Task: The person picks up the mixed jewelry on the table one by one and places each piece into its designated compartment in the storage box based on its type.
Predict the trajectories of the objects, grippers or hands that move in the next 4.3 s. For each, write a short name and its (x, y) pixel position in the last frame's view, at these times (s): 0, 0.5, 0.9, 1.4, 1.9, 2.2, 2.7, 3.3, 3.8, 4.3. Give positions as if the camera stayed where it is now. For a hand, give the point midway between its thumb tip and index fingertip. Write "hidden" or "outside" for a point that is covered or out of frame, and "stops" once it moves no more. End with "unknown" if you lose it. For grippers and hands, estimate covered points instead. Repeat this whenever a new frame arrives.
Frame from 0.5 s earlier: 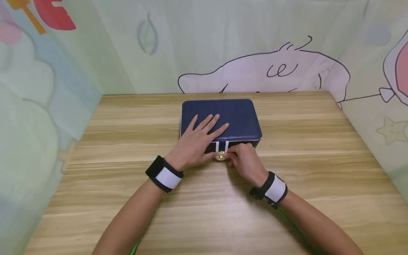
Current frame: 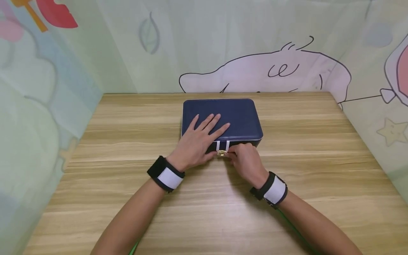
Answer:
navy blue jewelry box with gold clasp: (222, 125) (222, 125) (222, 125) (222, 126) (221, 125) (221, 125) (222, 126) (221, 126) (220, 128) (222, 136)
right hand: (219, 154) (217, 157) (216, 160) (215, 161) (215, 159) (215, 160) (218, 154) (247, 111) (244, 116) (245, 126)

